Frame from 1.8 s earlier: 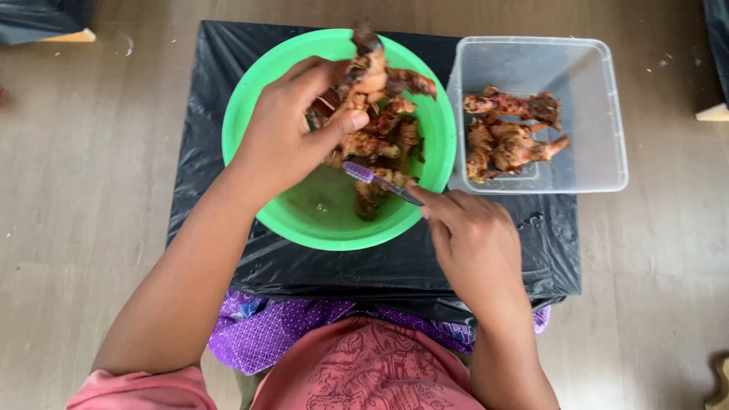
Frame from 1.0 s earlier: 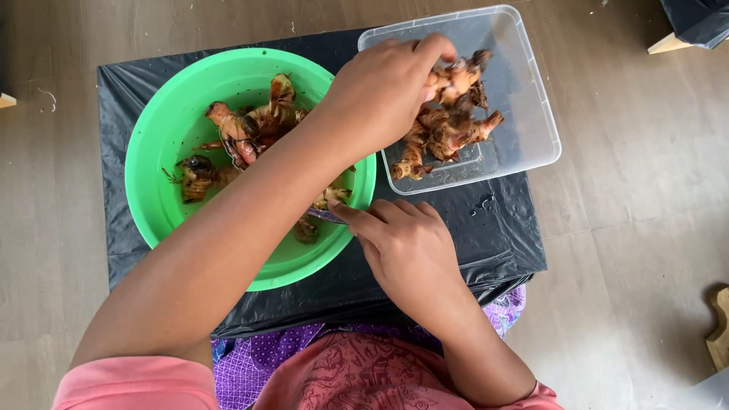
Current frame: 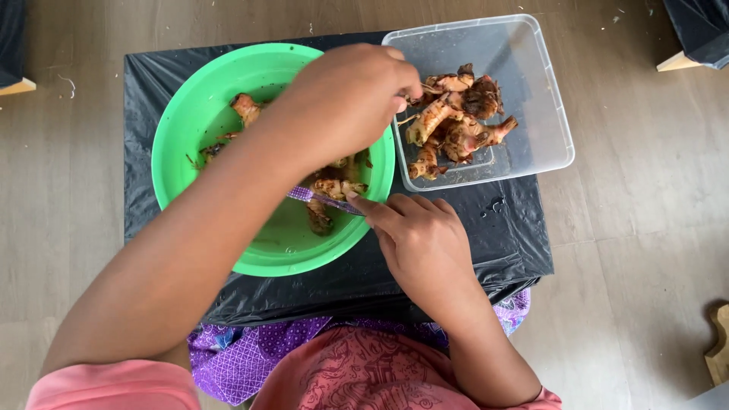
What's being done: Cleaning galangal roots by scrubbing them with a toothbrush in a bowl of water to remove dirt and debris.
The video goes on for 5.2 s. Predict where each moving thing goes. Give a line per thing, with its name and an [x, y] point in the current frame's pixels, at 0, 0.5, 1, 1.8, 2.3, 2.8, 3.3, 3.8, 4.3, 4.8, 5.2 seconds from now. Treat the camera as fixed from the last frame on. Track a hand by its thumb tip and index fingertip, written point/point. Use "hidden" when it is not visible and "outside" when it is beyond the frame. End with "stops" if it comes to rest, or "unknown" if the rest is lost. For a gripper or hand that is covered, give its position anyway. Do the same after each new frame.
purple toothbrush: [344, 206] [369, 204] [385, 196] [396, 171] [392, 174] [396, 173] [395, 179] [392, 183] [386, 191] [380, 197] [390, 205]
thick ringed galangal root with dark knobs: [216, 154] [274, 156] [302, 155] [257, 131] [252, 133] [258, 150] [282, 162] [277, 163] [288, 140] [300, 118] [308, 121]
left hand: [394, 101]/[409, 95] [250, 146]/[263, 128] [285, 159]/[292, 138] [278, 131]/[272, 64] [268, 123]/[258, 66] [264, 123]/[257, 71] [291, 121]/[321, 99] [272, 146]/[254, 123] [306, 162]/[280, 180] [304, 148]/[278, 115] [321, 153]/[301, 124]
right hand: [378, 224]/[358, 198] [405, 221]/[384, 197] [421, 216]/[404, 192] [433, 198]/[414, 167] [428, 193]/[412, 168] [429, 199]/[414, 171] [430, 202]/[416, 177] [428, 206]/[412, 180] [424, 214]/[405, 188] [413, 216]/[394, 192] [395, 205]/[397, 175]

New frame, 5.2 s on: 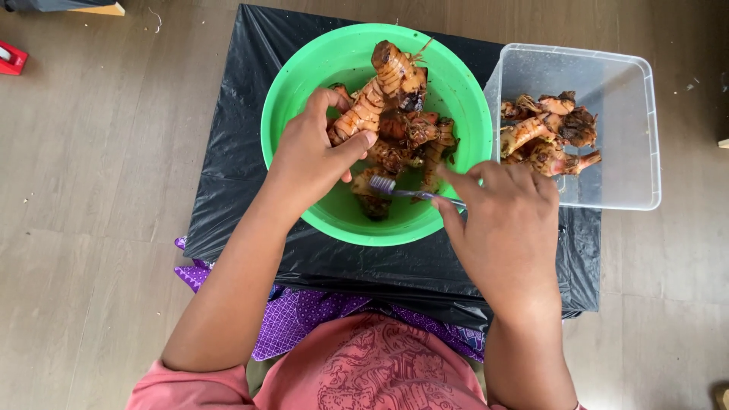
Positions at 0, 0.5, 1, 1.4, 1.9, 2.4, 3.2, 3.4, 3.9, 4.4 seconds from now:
thick ringed galangal root with dark knobs: [370, 106] [381, 109] [383, 110] [384, 109] [384, 110] [355, 89] [366, 98] [360, 97] [355, 94] [354, 94]
left hand: [367, 141]/[349, 111] [381, 152]/[366, 111] [387, 151]/[367, 104] [378, 148]/[365, 105] [377, 151]/[361, 95] [360, 121]/[339, 79] [360, 125]/[355, 90] [358, 124]/[346, 84] [359, 122]/[342, 86] [351, 120]/[340, 86]
right hand: [441, 199]/[445, 168] [402, 107]/[424, 88] [445, 92]/[450, 96] [462, 99]/[465, 69] [450, 104]/[460, 65] [408, 165]/[415, 112] [381, 195]/[397, 156] [391, 203]/[401, 159] [390, 185]/[406, 169] [398, 186]/[407, 193]

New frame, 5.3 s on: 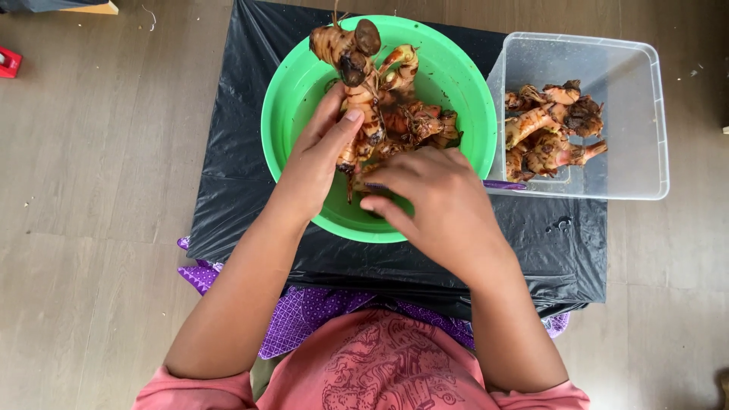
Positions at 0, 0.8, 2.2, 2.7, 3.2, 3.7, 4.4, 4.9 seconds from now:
thick ringed galangal root with dark knobs: [359, 100] [379, 136] [376, 122] [367, 115] [354, 110] [354, 108] stops
left hand: [354, 118]/[360, 79] [359, 149]/[383, 145] [383, 144]/[377, 150] [335, 115]/[348, 105] [302, 94]/[348, 87] [319, 98]/[349, 82] [339, 100]/[365, 83] [377, 133]/[356, 83]
right hand: [367, 206]/[372, 182] [433, 100]/[437, 51] [402, 97]/[405, 91] [418, 99]/[429, 86] [369, 158]/[382, 138] [390, 167]/[412, 124] [468, 180]/[467, 167] [471, 185]/[459, 171]

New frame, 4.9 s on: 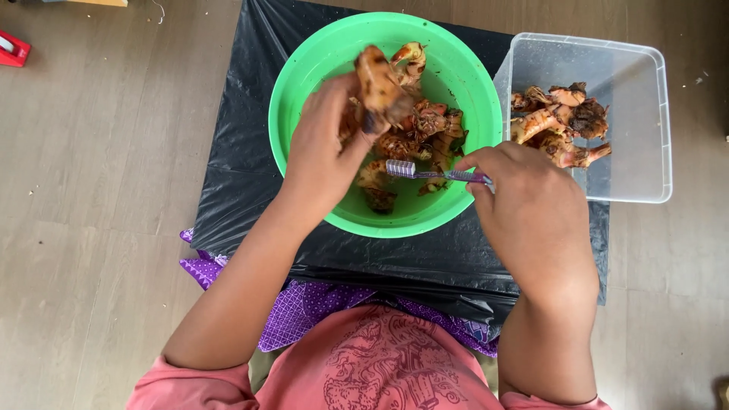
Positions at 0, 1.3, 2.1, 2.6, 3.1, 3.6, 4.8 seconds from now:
purple toothbrush: [458, 175] [455, 187] [415, 177] [446, 138] [416, 150] [436, 118] [419, 119]
thick ringed galangal root with dark knobs: [367, 102] [370, 149] [350, 87] [361, 106] [362, 114] [367, 107] [380, 114]
left hand: [384, 131]/[365, 80] [353, 156]/[361, 155] [339, 80]/[354, 86] [343, 84]/[373, 88] [348, 79]/[384, 87] [377, 120]/[392, 111] [389, 138]/[368, 160]
right hand: [477, 184]/[465, 170] [471, 188]/[460, 185] [437, 183]/[421, 171] [469, 164]/[463, 140] [437, 168]/[428, 138] [458, 149]/[446, 117] [453, 143]/[433, 117]

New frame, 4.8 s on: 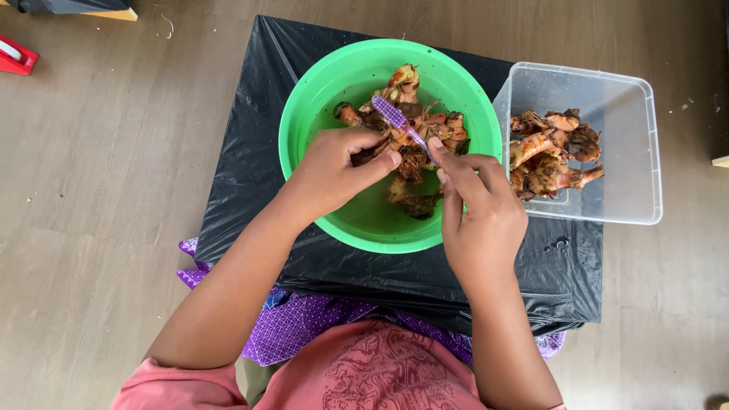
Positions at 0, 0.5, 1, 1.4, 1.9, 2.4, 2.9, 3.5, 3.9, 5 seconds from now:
purple toothbrush: [423, 143] [423, 147] [422, 159] [423, 145] [426, 147] [425, 151] [436, 152] [445, 150] [443, 160] [448, 152]
thick ringed galangal root with dark knobs: [385, 137] [388, 139] [376, 128] [376, 137] [375, 135] [372, 131] [371, 131] [371, 129] [371, 122] [381, 140]
left hand: [393, 159]/[372, 178] [390, 163]/[378, 179] [374, 139]/[367, 162] [381, 142]/[363, 172] [378, 140]/[362, 171] [377, 138]/[357, 168] [375, 142]/[349, 171] [370, 142]/[354, 172] [371, 145]/[355, 161] [384, 166]/[362, 177]
right hand: [452, 167]/[435, 142] [449, 171]/[433, 146] [447, 180]/[431, 156] [456, 170]/[436, 146] [454, 171]/[439, 150] [451, 173]/[437, 151] [460, 173]/[447, 150] [463, 175]/[457, 150] [458, 186]/[451, 160] [466, 183]/[461, 158]

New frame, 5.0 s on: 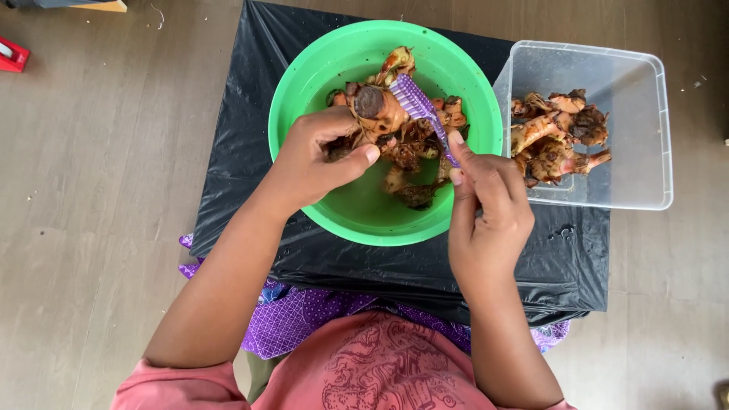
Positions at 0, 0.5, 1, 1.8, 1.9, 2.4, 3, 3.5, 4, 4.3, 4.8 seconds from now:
purple toothbrush: [442, 136] [438, 136] [432, 145] [426, 142] [430, 147] [422, 152] [429, 144] [448, 122] [446, 126] [423, 152] [465, 174]
thick ringed galangal root with dark knobs: [370, 125] [359, 115] [364, 113] [355, 127] [356, 127] [353, 127] [349, 124] [361, 128] [371, 132] [363, 129] [375, 142]
left hand: [375, 153]/[353, 165] [367, 141]/[344, 157] [361, 129]/[376, 124] [352, 122]/[353, 148] [353, 121]/[354, 148] [339, 111]/[352, 135] [337, 112]/[349, 136] [352, 134]/[333, 157] [361, 145]/[337, 162] [364, 136]/[335, 158] [365, 165]/[359, 146]
right hand: [462, 167]/[455, 141] [455, 167]/[449, 139] [449, 172]/[441, 147] [451, 162]/[437, 140] [458, 164]/[441, 142] [450, 167]/[434, 150] [456, 160]/[442, 147] [474, 149]/[462, 131] [469, 153]/[456, 131] [453, 168]/[437, 149] [493, 199]/[482, 168]

